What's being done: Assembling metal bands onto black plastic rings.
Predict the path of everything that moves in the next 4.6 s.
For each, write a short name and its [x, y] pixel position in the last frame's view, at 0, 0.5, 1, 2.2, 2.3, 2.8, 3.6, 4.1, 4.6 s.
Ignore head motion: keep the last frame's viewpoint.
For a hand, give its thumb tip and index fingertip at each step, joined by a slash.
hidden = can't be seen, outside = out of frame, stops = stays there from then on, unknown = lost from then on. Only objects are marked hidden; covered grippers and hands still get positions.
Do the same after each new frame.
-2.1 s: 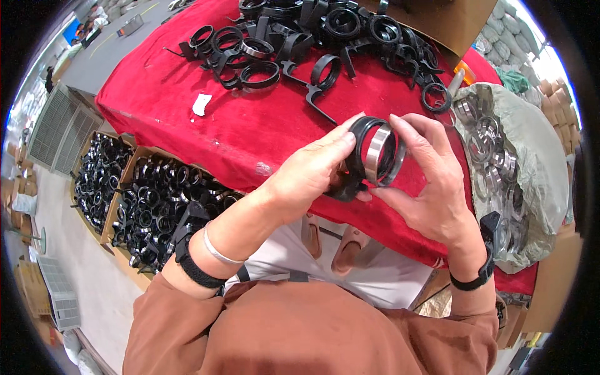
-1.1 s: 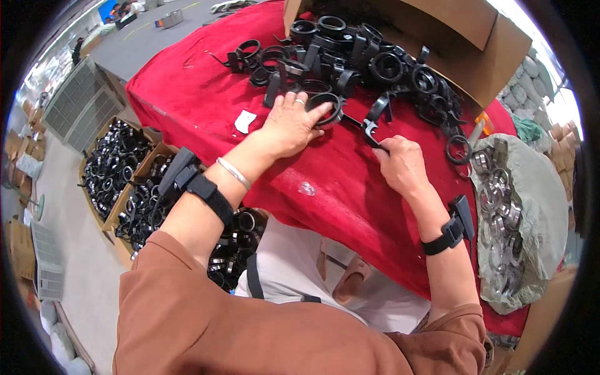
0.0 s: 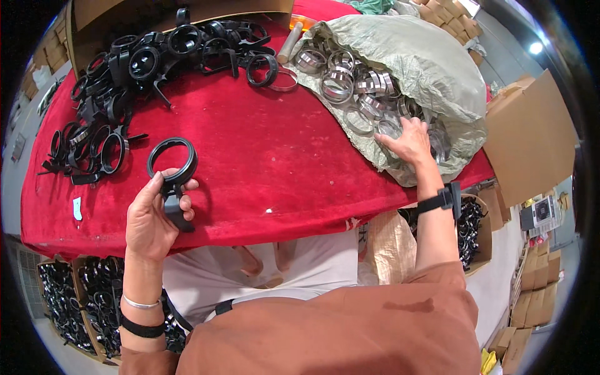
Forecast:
black plastic ring with bracket: [172, 161] [204, 155] [182, 160] [194, 190] [191, 196] [131, 172] [117, 150] stops
black plastic ring with bracket: hidden hidden hidden hidden hidden hidden [182, 103] [182, 143] [178, 145]
shiny metal band: hidden [278, 155] [221, 180] [202, 189] [197, 195] [132, 174] [120, 152] stops
left hand: [152, 174]/[176, 169] [239, 191]/[219, 152] [208, 180]/[208, 162] [192, 194]/[196, 154] [189, 199]/[192, 158] [151, 188]/[143, 152] [155, 139]/[167, 141] [154, 148]/[183, 141] [153, 154]/[180, 146]
right hand: [382, 137]/[405, 120] [295, 143]/[284, 137] [271, 194]/[244, 141] [222, 221]/[221, 150] [217, 225]/[215, 154] [164, 142]/[156, 121] [208, 147]/[207, 146] [401, 139]/[425, 128] [397, 150]/[416, 147]

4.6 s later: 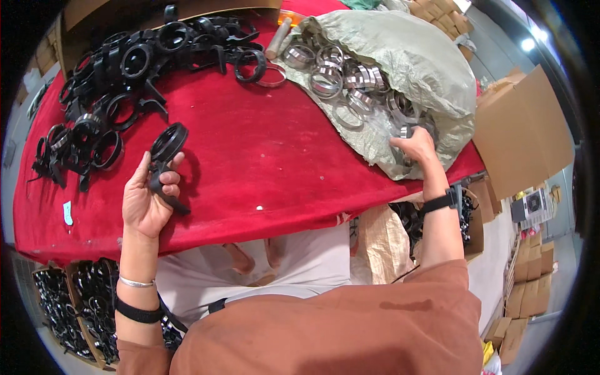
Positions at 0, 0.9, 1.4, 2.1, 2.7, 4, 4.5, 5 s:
black plastic ring with bracket: [169, 142] [198, 138] [200, 136] [185, 139] [202, 161] [120, 148] stops
black plastic ring with bracket: hidden hidden hidden hidden hidden [138, 101] [137, 168] [133, 179]
shiny metal band: [406, 134] [246, 142] [216, 146] [196, 164] [181, 173] [121, 151] stops
shiny metal band: hidden hidden [236, 158] [236, 158] [236, 158] [236, 158] [244, 148] [245, 158]
left hand: [144, 153]/[171, 144] [201, 145]/[215, 141] [194, 151]/[210, 145] [164, 154]/[194, 147] [169, 166]/[180, 141] [135, 148]/[156, 135] [132, 195]/[147, 164] [131, 197]/[143, 175]
right hand: [389, 144]/[408, 142] [259, 170]/[249, 112] [241, 184]/[233, 110] [233, 174]/[201, 128] [215, 194]/[195, 127] [197, 143]/[191, 142] [243, 164]/[263, 117] [259, 175]/[252, 125]

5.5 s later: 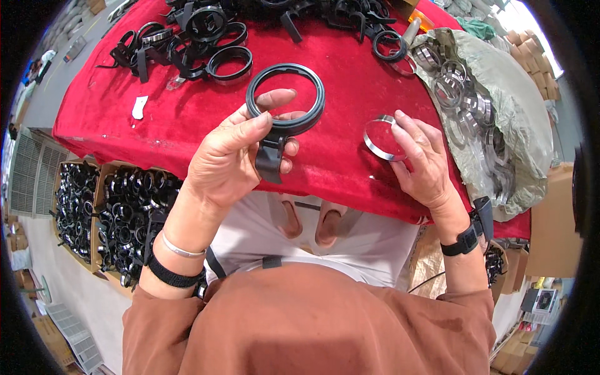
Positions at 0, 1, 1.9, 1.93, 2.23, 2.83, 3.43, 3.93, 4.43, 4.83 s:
black plastic ring with bracket: [286, 98] [308, 128] [259, 68] [258, 70] [237, 52] [246, 64] stops
black plastic ring with bracket: hidden hidden hidden hidden hidden [329, 60] [314, 79] [329, 102] [342, 110] [345, 109]
shiny metal band: [385, 139] [379, 123] [260, 72] [259, 73] [238, 55] [246, 68] stops
shiny metal band: [403, 64] [403, 64] [403, 64] [403, 64] [403, 64] [403, 64] [400, 73] [396, 126] [398, 121] [356, 106]
left hand: [258, 114]/[289, 93] [276, 113]/[308, 111] [279, 98]/[291, 58] [269, 95]/[285, 61] [240, 80]/[255, 48] [319, 72]/[319, 80] [296, 80]/[318, 85] [311, 97]/[328, 101] [311, 95]/[335, 96] [327, 98]/[333, 82]
right hand: [397, 158]/[395, 125] [382, 154]/[385, 97] [310, 103]/[325, 60] [312, 93]/[327, 57] [296, 41]/[312, 27] [330, 102]/[335, 102] [403, 79]/[408, 80] [416, 111]/[411, 116] [390, 142]/[395, 101] [355, 137]/[364, 74]

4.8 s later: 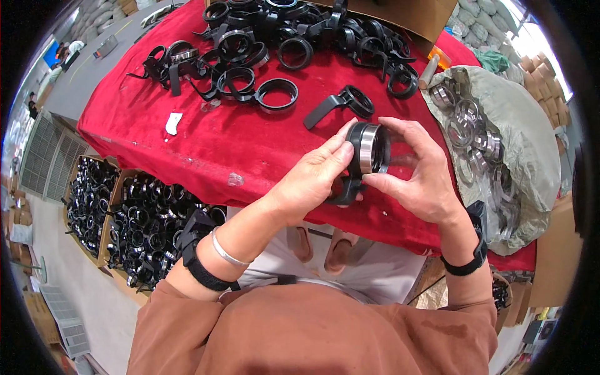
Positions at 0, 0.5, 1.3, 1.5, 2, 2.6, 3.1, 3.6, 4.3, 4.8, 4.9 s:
black plastic ring with bracket: [364, 150] [321, 119] [256, 72] stops
black plastic ring with bracket: [357, 101] [357, 101] [353, 140] [339, 139] [376, 139] [379, 139] [363, 143] [377, 137] [360, 136] [361, 159] [365, 159]
shiny metal band: [374, 149] [322, 121] [255, 72] stops
shiny metal band: hidden hidden hidden [451, 162] [412, 176] [410, 170] [411, 165] [385, 196] [382, 181] [377, 161] [376, 161]
left hand: [349, 141]/[355, 125] [320, 124]/[321, 102] [343, 135]/[350, 153] [344, 153]/[345, 161] [395, 170]/[392, 155] [398, 177]/[397, 155] [385, 162]/[384, 154] [388, 176]/[385, 161] [378, 163]/[381, 155] [355, 151]/[358, 133] [355, 151]/[354, 127]
right hand: [371, 177]/[383, 121] [354, 150]/[366, 106] [463, 172]/[469, 165] [454, 180]/[456, 178] [435, 185]/[424, 176] [422, 191]/[407, 182] [428, 188]/[415, 179] [408, 191]/[400, 181] [385, 207]/[397, 151] [375, 187]/[389, 133] [371, 187]/[387, 132]

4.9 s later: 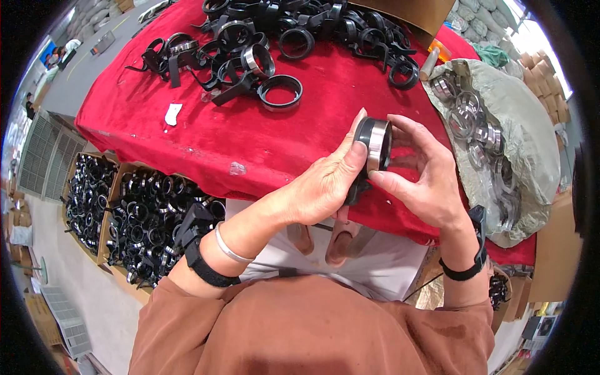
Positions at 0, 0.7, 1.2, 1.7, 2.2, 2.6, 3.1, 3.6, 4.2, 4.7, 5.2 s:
black plastic ring with bracket: [280, 92] [280, 92] [285, 74] [294, 65] [294, 65] [294, 65] [294, 65] [294, 65] hidden hidden hidden
black plastic ring with bracket: [258, 61] [258, 61] [265, 43] [281, 78] stops
black plastic ring with bracket: [369, 145] [310, 114] [302, 103] [294, 93] stops
black plastic ring with bracket: [404, 73] [404, 73] [413, 69] [384, 154] [362, 165] [369, 111] [367, 112] [392, 126] [395, 130] [416, 145] [387, 128]
shiny metal band: [257, 61] [257, 61] [264, 42] [290, 78] stops
shiny metal band: [380, 147] [316, 116] [308, 105] [300, 96] stops
shiny metal band: hidden hidden hidden hidden [479, 152] [462, 148] [434, 158] [423, 165] [428, 178] [408, 178] [398, 183]
left hand: [361, 135]/[357, 114] [312, 145]/[301, 92] [293, 87]/[286, 54] [354, 130]/[367, 102] [353, 166]/[343, 142] [366, 114]/[365, 128] [377, 135]/[375, 131] [398, 154]/[400, 148] [399, 160]/[401, 154] [384, 174]/[387, 146] [384, 166]/[376, 142]
right hand: [376, 174]/[391, 118] [348, 129]/[356, 92] [418, 90]/[421, 77] [403, 178]/[407, 172] [474, 159]/[479, 155] [475, 155]/[468, 155] [435, 186]/[445, 183] [419, 194]/[423, 181] [420, 219]/[422, 205] [411, 210]/[435, 165] [399, 208]/[419, 157]

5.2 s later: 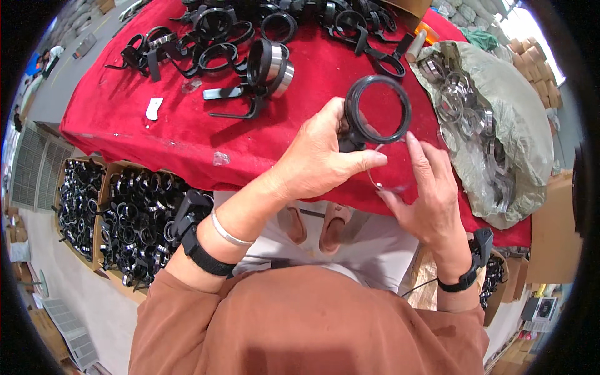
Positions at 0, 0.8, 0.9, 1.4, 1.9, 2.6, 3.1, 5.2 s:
black plastic ring with bracket: [263, 63] [263, 63] [263, 63] [263, 63] [210, 38] hidden hidden hidden
black plastic ring with bracket: [277, 78] [277, 78] [277, 78] [277, 78] [243, 29] hidden hidden hidden
black plastic ring with bracket: [378, 109] [378, 122] [378, 123] [325, 124] [262, 60] hidden hidden hidden
black plastic ring with bracket: [388, 65] [388, 65] [388, 65] [388, 65] [399, 66] [437, 99] [421, 112] [388, 119]
shiny metal band: [274, 63] [274, 63] [274, 63] [274, 63] [209, 38] hidden hidden hidden
shiny metal band: [284, 81] [284, 81] [284, 81] [284, 81] [248, 29] hidden hidden hidden
shiny metal band: [391, 166] [382, 123] [382, 124] [325, 125] [264, 60] hidden hidden hidden
left hand: [376, 147]/[366, 123] [358, 133]/[364, 100] [360, 137]/[363, 98] [329, 155]/[308, 120] [261, 85]/[243, 64] [229, 13]/[232, 27] [252, 108]/[248, 63] [398, 159]/[391, 149]
right hand: [393, 191]/[412, 138] [371, 151]/[397, 100] [371, 153]/[399, 97] [345, 145]/[353, 100] [402, 71]/[406, 71] [457, 111]/[449, 106] [450, 125]/[440, 120] [394, 193]/[419, 141]

